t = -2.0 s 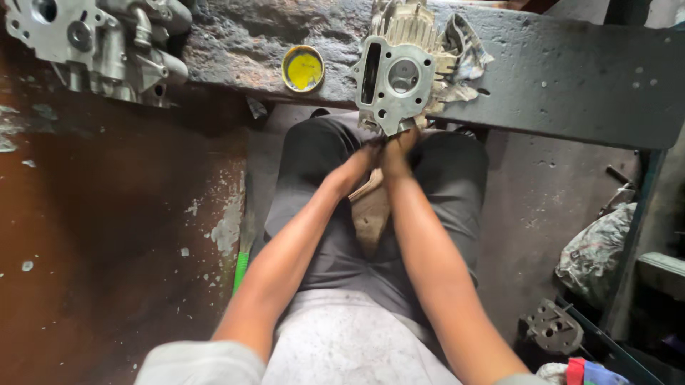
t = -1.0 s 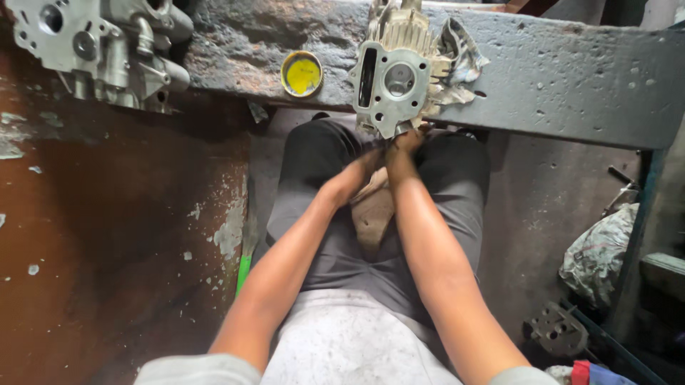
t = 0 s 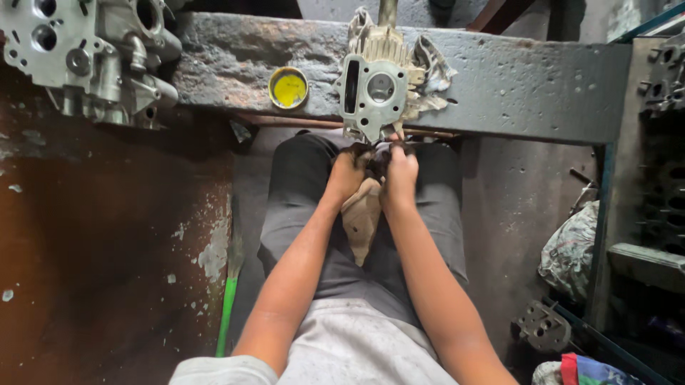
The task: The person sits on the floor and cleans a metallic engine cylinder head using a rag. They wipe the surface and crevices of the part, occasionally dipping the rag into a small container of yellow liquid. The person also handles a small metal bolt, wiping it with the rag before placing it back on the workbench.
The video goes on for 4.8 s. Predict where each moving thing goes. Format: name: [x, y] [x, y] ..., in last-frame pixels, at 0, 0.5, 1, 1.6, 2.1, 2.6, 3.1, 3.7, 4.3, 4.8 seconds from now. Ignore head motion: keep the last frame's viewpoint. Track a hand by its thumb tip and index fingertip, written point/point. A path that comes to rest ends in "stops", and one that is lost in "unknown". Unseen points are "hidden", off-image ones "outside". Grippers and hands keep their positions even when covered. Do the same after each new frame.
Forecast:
small red cap with dark paste: hidden hidden hidden hidden outside outside outside [325, 75] stops
thin dark rod-like tool: hidden [374, 149] [372, 147] [369, 151] [373, 163] [367, 169] [369, 161] [382, 155] [378, 147] [380, 149]
left hand: [369, 153]/[367, 146] [370, 157]/[367, 150] [369, 157]/[365, 151] [354, 155]/[344, 141] outside outside outside [333, 92]/[315, 42] [332, 99]/[323, 77] [333, 98]/[324, 75]
right hand: [397, 145]/[391, 138] [376, 162]/[374, 159] [368, 172]/[371, 157] [368, 170]/[373, 151] [368, 165]/[372, 150] [372, 166]/[373, 160] [369, 165]/[374, 150] [373, 168]/[379, 150] stops

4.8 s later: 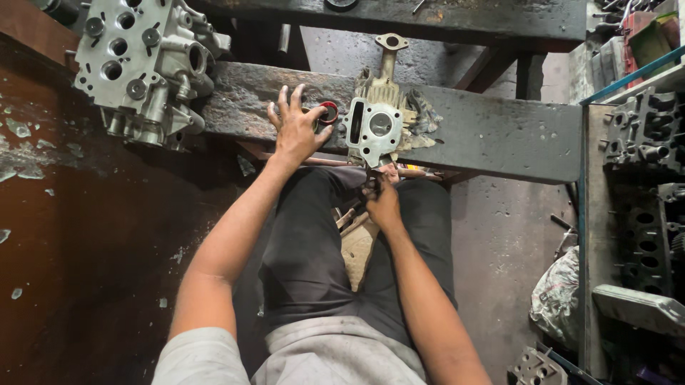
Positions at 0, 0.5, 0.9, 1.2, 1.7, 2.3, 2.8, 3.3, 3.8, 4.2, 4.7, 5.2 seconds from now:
left hand: [330, 130]/[324, 112] [324, 125]/[322, 104] [381, 166]/[379, 138] [388, 167]/[383, 136] [392, 166]/[384, 134] [395, 165]/[379, 120] [393, 165]/[377, 119] [393, 165]/[377, 120] [468, 160]/[437, 125] [464, 142]/[429, 122] [431, 200]/[420, 185] [361, 188]/[356, 175]
right hand: [365, 192]/[369, 178] [364, 194]/[368, 181] [363, 191]/[370, 185] [365, 189]/[370, 179] [366, 188]/[370, 182] [363, 190]/[366, 180] [363, 195]/[359, 187] [363, 190]/[364, 181] [353, 197]/[365, 193] [357, 196]/[366, 192] [365, 194]/[367, 186] [359, 197]/[370, 173]

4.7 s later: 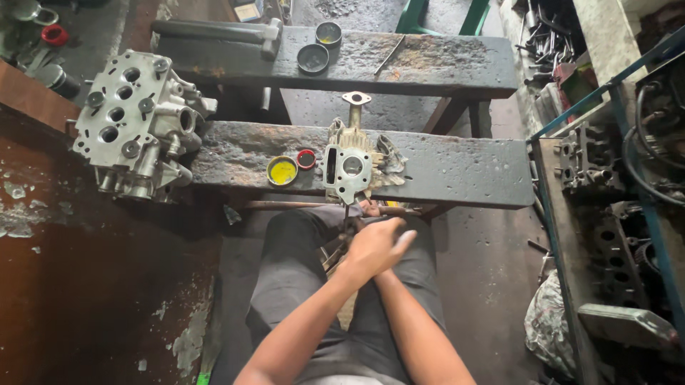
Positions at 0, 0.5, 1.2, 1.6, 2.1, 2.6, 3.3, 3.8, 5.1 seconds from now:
left hand: [407, 233]/[397, 221] [344, 227]/[339, 215] [343, 223]/[339, 216] [341, 224]/[337, 218] [337, 215]/[328, 210] [327, 210]/[328, 211] [342, 220]/[342, 211] [343, 223]/[337, 217] [343, 226]/[338, 221]
right hand: [350, 234]/[351, 226] [344, 237]/[353, 213] [339, 250]/[346, 238] [340, 248]/[347, 236] [344, 243]/[351, 234] [338, 239]/[345, 219] [341, 235]/[348, 217] [341, 245]/[347, 231] [347, 239]/[350, 230]

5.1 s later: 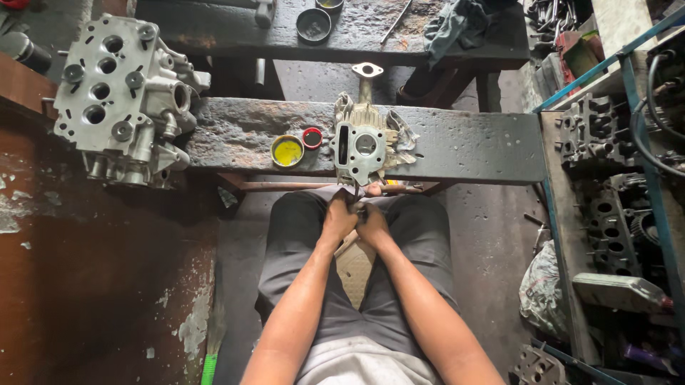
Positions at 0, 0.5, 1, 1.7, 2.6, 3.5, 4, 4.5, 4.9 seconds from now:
left hand: [358, 203]/[352, 198] [359, 203]/[354, 197] [360, 203]/[353, 198] [357, 203]/[353, 196] [357, 205]/[354, 198] [348, 201]/[345, 194] [344, 197]/[340, 189] [305, 171]/[283, 159] [303, 169]/[292, 159]

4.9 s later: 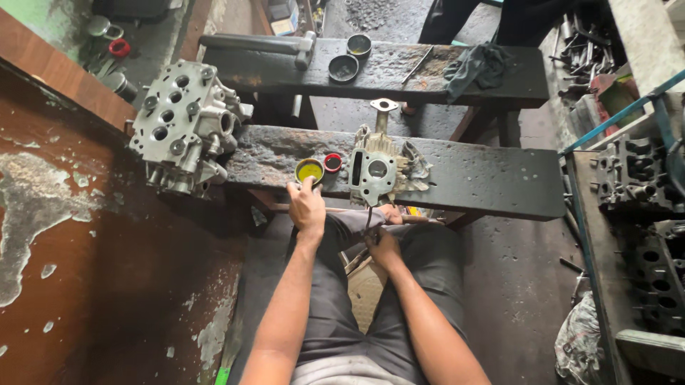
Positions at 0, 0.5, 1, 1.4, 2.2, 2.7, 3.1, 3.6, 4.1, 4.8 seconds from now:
left hand: [320, 187]/[311, 179] [322, 187]/[310, 176] [376, 192]/[374, 173] [374, 192]/[377, 173] [375, 194]/[372, 169] [376, 194]/[375, 177] [374, 196]/[377, 177] [374, 194]/[370, 167] [378, 196]/[375, 176] [373, 196]/[371, 165]
right hand: [367, 238]/[372, 233] [365, 238]/[367, 229] [367, 235]/[371, 218] [376, 234]/[371, 225] [374, 234]/[373, 221] [366, 230]/[369, 226] [364, 229]/[368, 227] [370, 231]/[373, 227] [360, 237]/[366, 235] [367, 237]/[368, 225]

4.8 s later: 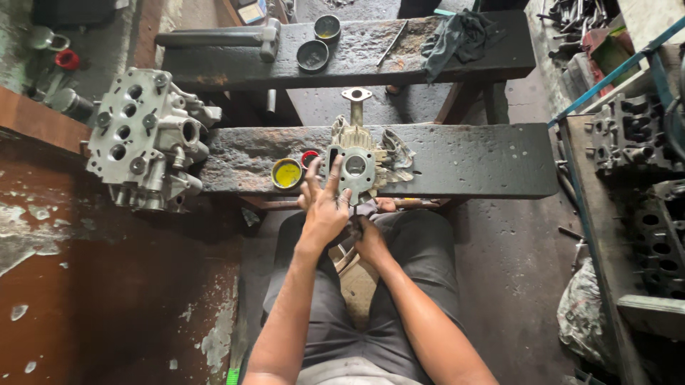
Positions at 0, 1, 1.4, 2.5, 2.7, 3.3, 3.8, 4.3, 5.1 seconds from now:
left hand: [348, 193]/[341, 161] [404, 223]/[394, 205] [349, 222]/[347, 218] [356, 226]/[343, 212] [358, 226]/[355, 216] [346, 213]/[352, 220] [348, 219]/[352, 215] [354, 259]/[360, 245] [329, 219]/[319, 217]
right hand: [353, 230]/[353, 217] [354, 231]/[357, 223] [350, 229]/[356, 219] [370, 208]/[367, 211] [367, 196]/[360, 195] [349, 206]/[346, 203] [352, 200]/[353, 198] [315, 220]/[309, 219] [342, 209]/[339, 212]

